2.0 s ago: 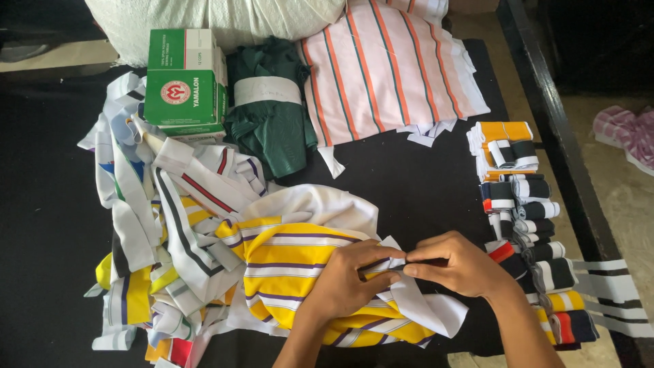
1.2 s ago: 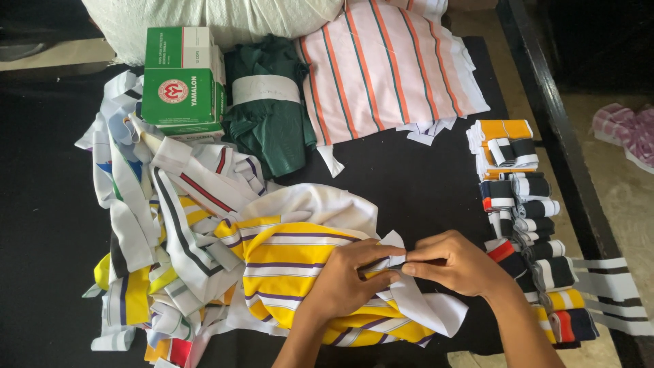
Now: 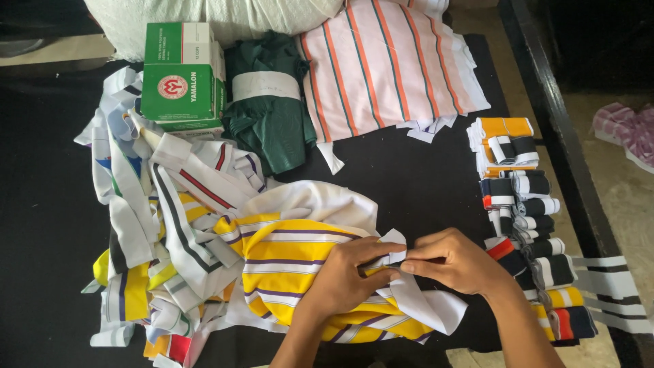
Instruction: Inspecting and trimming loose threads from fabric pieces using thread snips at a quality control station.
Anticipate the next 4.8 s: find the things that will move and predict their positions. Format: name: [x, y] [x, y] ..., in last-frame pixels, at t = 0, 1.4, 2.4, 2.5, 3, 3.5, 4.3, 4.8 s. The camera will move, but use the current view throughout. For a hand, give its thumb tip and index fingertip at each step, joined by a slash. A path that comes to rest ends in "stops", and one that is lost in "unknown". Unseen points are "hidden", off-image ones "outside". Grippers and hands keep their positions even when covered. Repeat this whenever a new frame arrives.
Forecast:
left hand: [400, 273]/[404, 248] [399, 275]/[404, 243] [395, 275]/[404, 242] [396, 275]/[405, 242] [394, 274]/[404, 240] [395, 275]/[403, 239] [397, 278]/[404, 239] [387, 271]/[398, 255]

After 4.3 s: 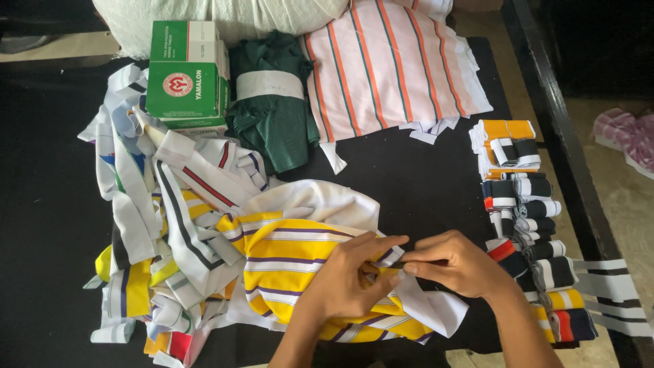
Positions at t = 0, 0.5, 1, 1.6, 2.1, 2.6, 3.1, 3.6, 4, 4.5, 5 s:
yellow striped fabric piece: [311, 272] [308, 266] [312, 269] [365, 284] [377, 300] [365, 293] [369, 294] [371, 296] [371, 295] [371, 298] [373, 300]
red and black thread snips: [406, 263] [413, 265] [422, 254] [486, 246] [479, 243] [451, 253] [442, 253] [440, 253] [444, 249] stops
left hand: [399, 277]/[408, 238] [390, 270]/[401, 254] [401, 276]/[386, 261] [353, 243]/[360, 229] [375, 267]/[387, 274] [333, 269]/[343, 267] [386, 268]/[370, 222] [390, 261]/[386, 249] [384, 257]/[390, 231] [376, 266]/[396, 270] [400, 271]/[402, 264]
right hand: [407, 269]/[395, 266] [414, 271]/[399, 263] [401, 275]/[383, 255] [467, 266]/[467, 258] [463, 262]/[464, 264] [431, 275]/[444, 270] [419, 273]/[435, 269] [414, 272]/[432, 270] [419, 266]/[437, 267] [417, 261]/[437, 263] [419, 259]/[439, 262]

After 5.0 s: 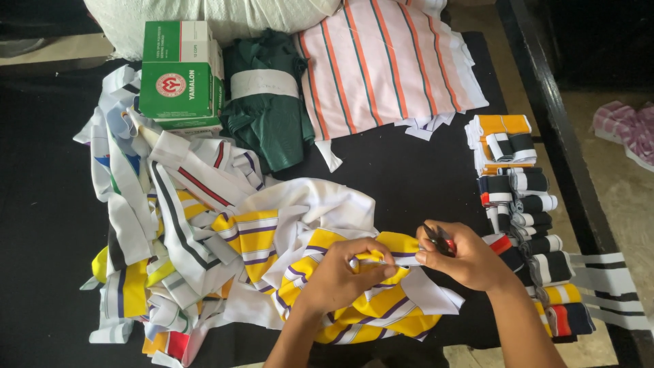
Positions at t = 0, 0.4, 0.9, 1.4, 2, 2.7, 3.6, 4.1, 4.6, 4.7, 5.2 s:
red and black thread snips: [441, 241] [438, 239] [439, 232] [441, 229] [419, 251] [415, 255] [413, 255] [408, 257] stops
left hand: [396, 267]/[398, 261] [397, 265]/[402, 259] [402, 269]/[404, 254] [399, 267]/[401, 251] [397, 261]/[400, 245] stops
right hand: [416, 256]/[436, 258] [412, 249]/[424, 253] [419, 236]/[416, 245] [436, 237]/[411, 227] [424, 257]/[405, 253] [416, 259]/[404, 258] [413, 261]/[405, 265] [407, 262]/[400, 268] [410, 261]/[406, 271] [412, 261]/[402, 264] [407, 262]/[406, 271]

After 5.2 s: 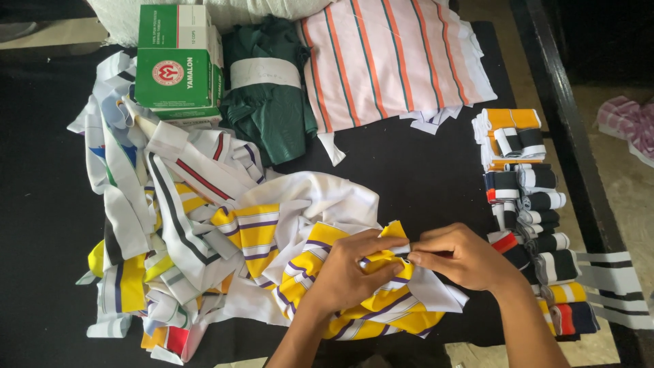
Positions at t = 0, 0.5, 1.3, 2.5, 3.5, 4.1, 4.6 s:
left hand: [404, 263]/[408, 241] [404, 263]/[408, 240] [406, 266]/[410, 240] [407, 270]/[413, 239] [408, 269]/[412, 235] [390, 249]/[397, 225] [378, 241]/[361, 193]
right hand: [411, 259]/[409, 268] [412, 259]/[406, 264] [406, 262]/[399, 264] [405, 263]/[408, 274] [402, 263]/[414, 277] [415, 260]/[404, 260] [416, 257]/[403, 255]

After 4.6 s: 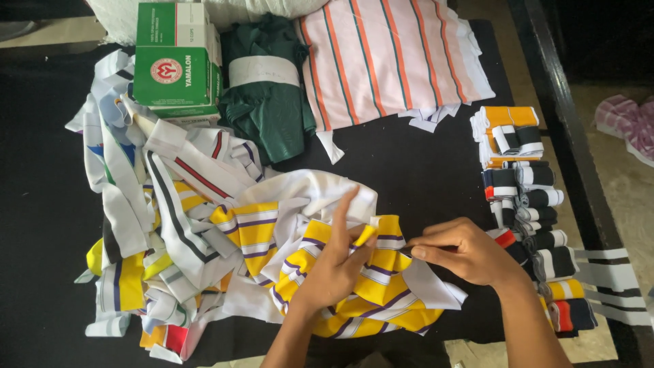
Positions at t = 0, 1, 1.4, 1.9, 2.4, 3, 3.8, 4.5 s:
left hand: [376, 237]/[359, 190] [389, 252]/[396, 247] [393, 252]/[396, 240] [399, 256]/[399, 237] [397, 253]/[398, 233] stops

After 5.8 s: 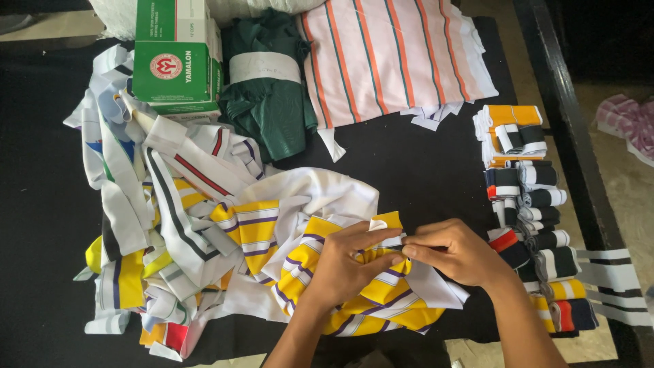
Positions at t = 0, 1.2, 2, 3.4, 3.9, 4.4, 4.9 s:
red and black thread snips: [403, 246] [404, 247] [404, 248] [403, 235] stops
left hand: [400, 255]/[400, 230] [402, 258]/[400, 230] [402, 257]/[405, 231] [395, 243]/[392, 222] [392, 245]/[390, 220] [392, 248]/[393, 220] [394, 248]/[396, 221]
right hand: [407, 251]/[397, 254] [408, 253]/[398, 256] [408, 253]/[408, 265] [405, 243]/[400, 248] [406, 236]/[390, 237] stops

